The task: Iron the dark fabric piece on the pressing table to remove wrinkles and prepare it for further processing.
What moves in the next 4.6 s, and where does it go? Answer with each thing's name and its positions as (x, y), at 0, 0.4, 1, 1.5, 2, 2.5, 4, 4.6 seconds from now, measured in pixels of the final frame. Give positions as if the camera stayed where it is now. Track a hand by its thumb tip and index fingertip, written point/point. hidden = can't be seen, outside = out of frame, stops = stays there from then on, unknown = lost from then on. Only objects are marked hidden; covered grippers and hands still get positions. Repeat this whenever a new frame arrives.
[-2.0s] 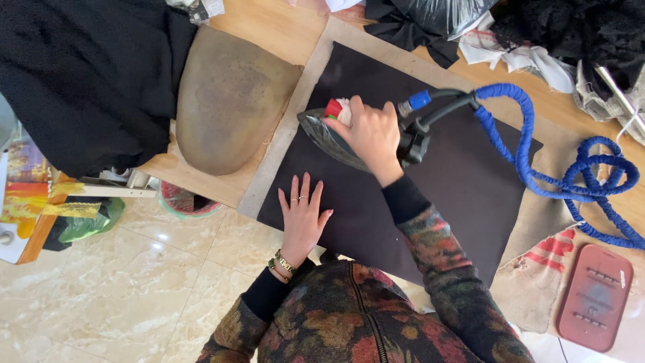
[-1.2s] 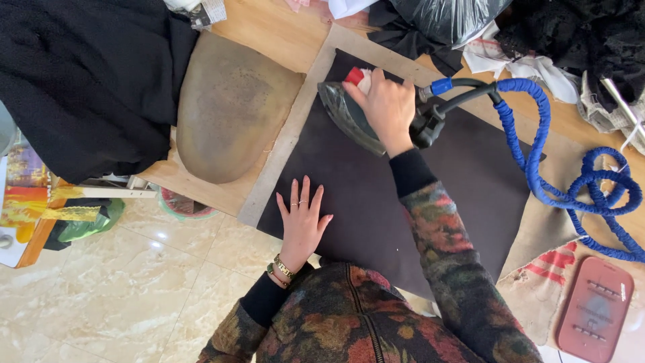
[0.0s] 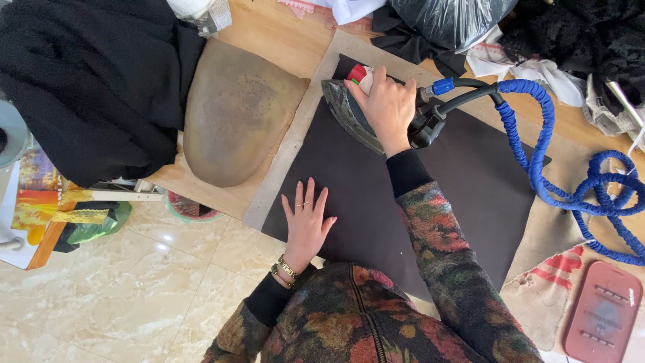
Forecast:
steam iron with blue hose: (377, 111) (376, 110) (377, 142) (380, 147) (379, 121) (379, 121) (422, 213) (421, 133)
left hand: (335, 215)/(326, 189) (333, 215)/(325, 188) (336, 220)/(327, 190) (411, 264)/(416, 243) (460, 262)/(448, 228) (445, 248)/(434, 233) (348, 210)/(339, 181) (352, 205)/(338, 176)
right hand: (345, 81)/(380, 86) (344, 79)/(379, 89) (347, 119)/(376, 120) (351, 123)/(385, 118) (351, 88)/(384, 97) (350, 87)/(383, 97) (395, 200)/(427, 199) (396, 103)/(425, 105)

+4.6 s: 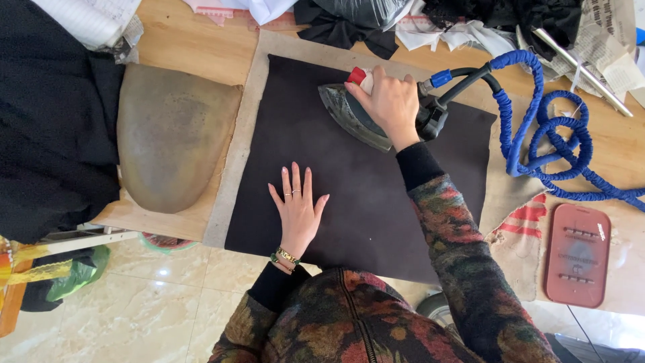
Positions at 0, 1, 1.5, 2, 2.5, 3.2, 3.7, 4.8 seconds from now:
steam iron with blue hose: (378, 111) (418, 177) (428, 120) (429, 120) (421, 205) (419, 238) (433, 190) (450, 134)
left hand: (327, 195)/(308, 169) (340, 198)/(327, 167) (338, 194)/(322, 165) (338, 195)/(322, 166) (338, 201)/(329, 170) (336, 201)/(329, 170) (337, 199)/(330, 168) (332, 196)/(321, 166)
right hand: (348, 86)/(376, 82) (394, 160)/(425, 162) (406, 89)/(437, 94) (405, 101)/(439, 98) (391, 205)/(421, 193) (391, 239)/(420, 231) (408, 175)/(438, 178) (433, 104)/(464, 111)

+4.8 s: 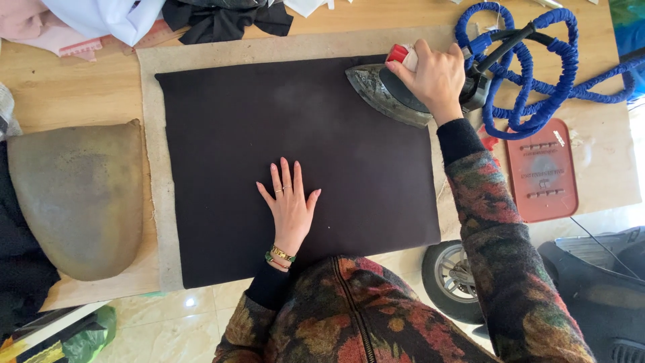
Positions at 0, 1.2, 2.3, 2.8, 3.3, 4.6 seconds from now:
steam iron with blue hose: (413, 87) (386, 174) (375, 147) (377, 98) (346, 185) (290, 124)
left hand: (318, 189)/(297, 163) (283, 211)/(258, 188) (278, 201)/(252, 179) (272, 197)/(250, 177) (245, 203)/(218, 189) (236, 207)/(211, 192)
right hand: (386, 62)/(420, 58) (353, 174)/(383, 164) (344, 141)/(376, 131) (344, 77)/(378, 69) (315, 195)/(342, 180) (246, 118)/(281, 101)

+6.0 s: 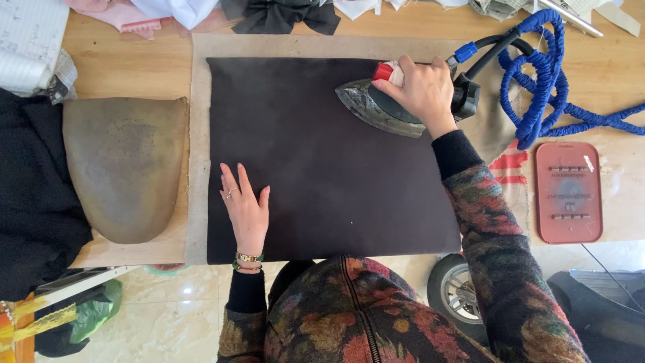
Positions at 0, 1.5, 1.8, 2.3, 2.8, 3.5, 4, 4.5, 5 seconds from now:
steam iron with blue hose: (403, 99) (472, 190) (574, 202) (612, 215) (610, 223) stops
dark rectangular fabric piece: (333, 159) (333, 159) (333, 159) (333, 159) (344, 159) (342, 161) (344, 159) (352, 178) (353, 192)
left hand: (266, 186)/(239, 165) (269, 182)/(243, 163) (261, 171)/(240, 157) (245, 166)/(227, 157) (239, 160)/(231, 163) (237, 149)/(230, 149) (238, 146)/(231, 146) (220, 185)/(219, 190) (221, 244)/(220, 247)
right hand: (374, 82)/(407, 72) (454, 193)/(462, 168) (563, 192)/(580, 182) (593, 200)/(634, 181) (431, 144)/(461, 126) (469, 152)/(482, 144) (469, 150)/(478, 147) (515, 198)/(514, 203) (503, 250)/(506, 253)

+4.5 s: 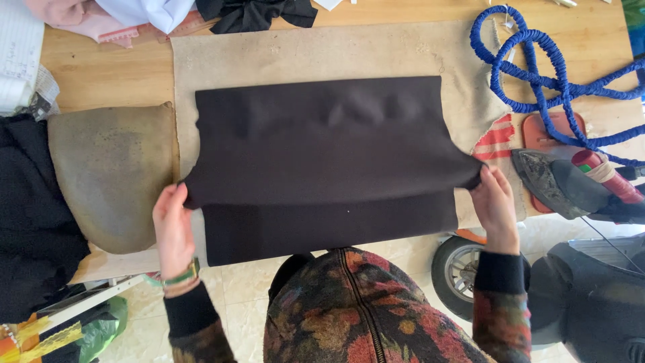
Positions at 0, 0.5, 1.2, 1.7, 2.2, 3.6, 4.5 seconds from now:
steam iron with blue hose: (574, 184) (574, 184) (574, 184) (564, 182) (430, 147) (427, 128) (387, 149)
dark rectangular fabric piece: (324, 166) (331, 182) (325, 166) stops
left hand: (186, 184)/(185, 189) (195, 243)/(195, 247) (349, 219)/(344, 196) (364, 222)/(364, 196) (366, 220)/(365, 198) (365, 215)/(366, 201) (267, 184)/(260, 176)
right hand: (484, 168)/(483, 174) (480, 223)/(483, 225) (589, 184)/(637, 163) (572, 176)/(582, 172) (408, 160)/(424, 131) (403, 133)/(432, 120) (361, 152)/(392, 140)

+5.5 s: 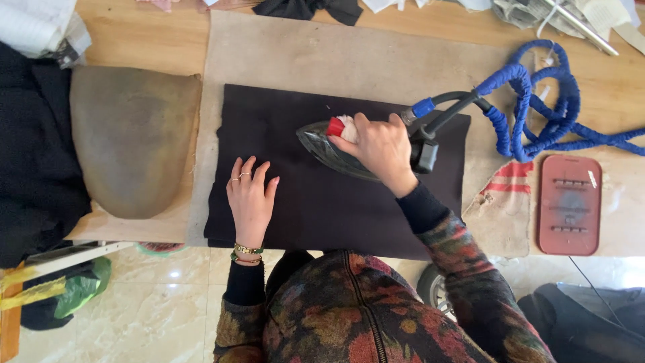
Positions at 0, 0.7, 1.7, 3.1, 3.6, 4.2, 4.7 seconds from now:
steam iron with blue hose: (361, 146) (397, 162) (313, 125) (310, 107) (331, 123) (322, 117) (370, 138)
left hand: (277, 178)/(268, 166) (279, 181)/(267, 168) (273, 187)/(258, 176) (276, 191)/(261, 180) (278, 186)/(264, 173) (282, 183)/(270, 169) (293, 183)/(281, 168)
right hand: (333, 138)/(360, 131) (370, 162)/(399, 151) (279, 124)/(306, 112) (275, 95)/(303, 86) (301, 109)/(330, 105) (290, 111)/(319, 103) (344, 136)/(368, 123)

